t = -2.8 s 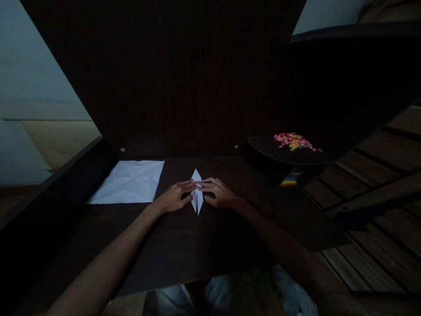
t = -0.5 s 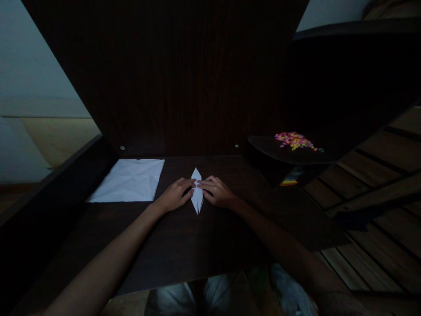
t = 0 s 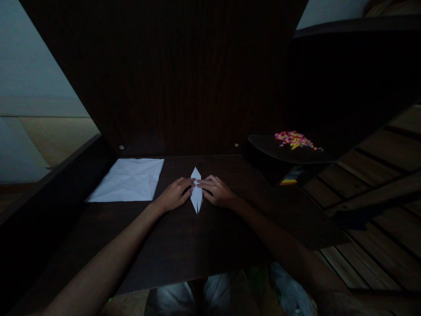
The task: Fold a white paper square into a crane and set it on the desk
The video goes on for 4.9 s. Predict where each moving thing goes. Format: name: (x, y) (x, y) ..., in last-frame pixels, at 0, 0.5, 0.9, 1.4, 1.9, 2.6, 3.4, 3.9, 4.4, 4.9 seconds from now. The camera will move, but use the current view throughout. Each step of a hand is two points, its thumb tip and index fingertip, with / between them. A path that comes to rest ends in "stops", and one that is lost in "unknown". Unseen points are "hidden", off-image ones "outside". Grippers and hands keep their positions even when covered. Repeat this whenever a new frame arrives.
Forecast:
left hand: (192, 190)/(197, 188) (192, 190)/(197, 187) (193, 189)/(197, 188) (196, 187)/(200, 185) (198, 185)/(194, 173) (199, 187)/(196, 178) (200, 185)/(203, 181) (201, 185)/(199, 181) (200, 184)/(198, 186) (203, 185)/(199, 188)
right hand: (202, 192)/(195, 187) (201, 191)/(195, 184) (201, 190)/(197, 188) (201, 188)/(196, 185) (203, 185)/(197, 182) (203, 185)/(198, 186) (198, 186)/(201, 169) (199, 187)/(196, 184) (199, 187)/(199, 191) (199, 189)/(201, 192)

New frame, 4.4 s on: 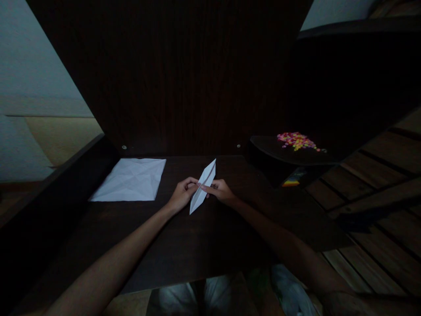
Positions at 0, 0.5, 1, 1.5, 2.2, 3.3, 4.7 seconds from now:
right hand: (201, 188)/(201, 191) (202, 189)/(203, 192) (203, 183)/(206, 195) (204, 182)/(207, 192) (206, 183)/(205, 184) (204, 183)/(205, 177) (203, 183)/(208, 183)

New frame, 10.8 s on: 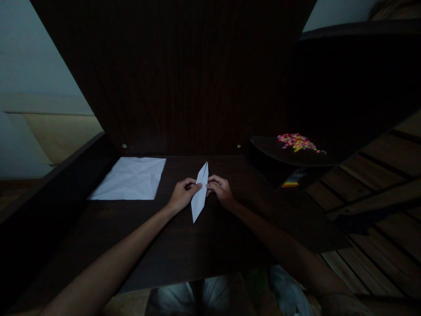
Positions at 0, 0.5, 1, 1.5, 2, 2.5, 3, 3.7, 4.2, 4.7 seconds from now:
partly folded white paper crane: (200, 192) (199, 191) (198, 190) (200, 192) (202, 196) (205, 198) stops
left hand: (203, 185)/(201, 187) (203, 185)/(201, 186) (204, 186)/(199, 186) (206, 188)/(202, 189) (206, 188)/(207, 191) (208, 191)/(209, 191) (208, 192)/(209, 192) stops
right hand: (206, 186)/(207, 184) (205, 185)/(207, 179) (204, 185)/(208, 178) (203, 181)/(208, 188) (204, 183)/(205, 189) (202, 185)/(202, 191) stops

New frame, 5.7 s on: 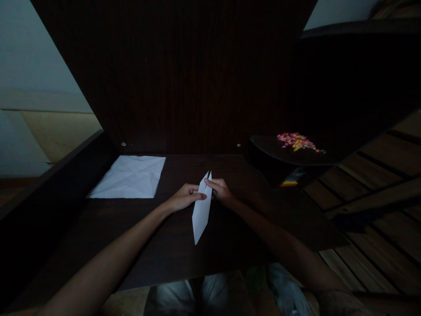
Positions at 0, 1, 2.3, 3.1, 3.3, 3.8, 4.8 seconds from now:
partly folded white paper crane: (202, 205) (199, 187) (202, 182) (201, 186) stops
left hand: (208, 197)/(212, 197) (201, 181)/(201, 181) (200, 190)/(200, 178) (193, 189)/(199, 179) (197, 186)/(199, 179) (202, 183)/(200, 184) (203, 183)/(198, 181)
right hand: (205, 180)/(204, 190) (198, 197)/(202, 193) (204, 180)/(206, 174) (208, 184)/(203, 180) (206, 183)/(204, 181) stops

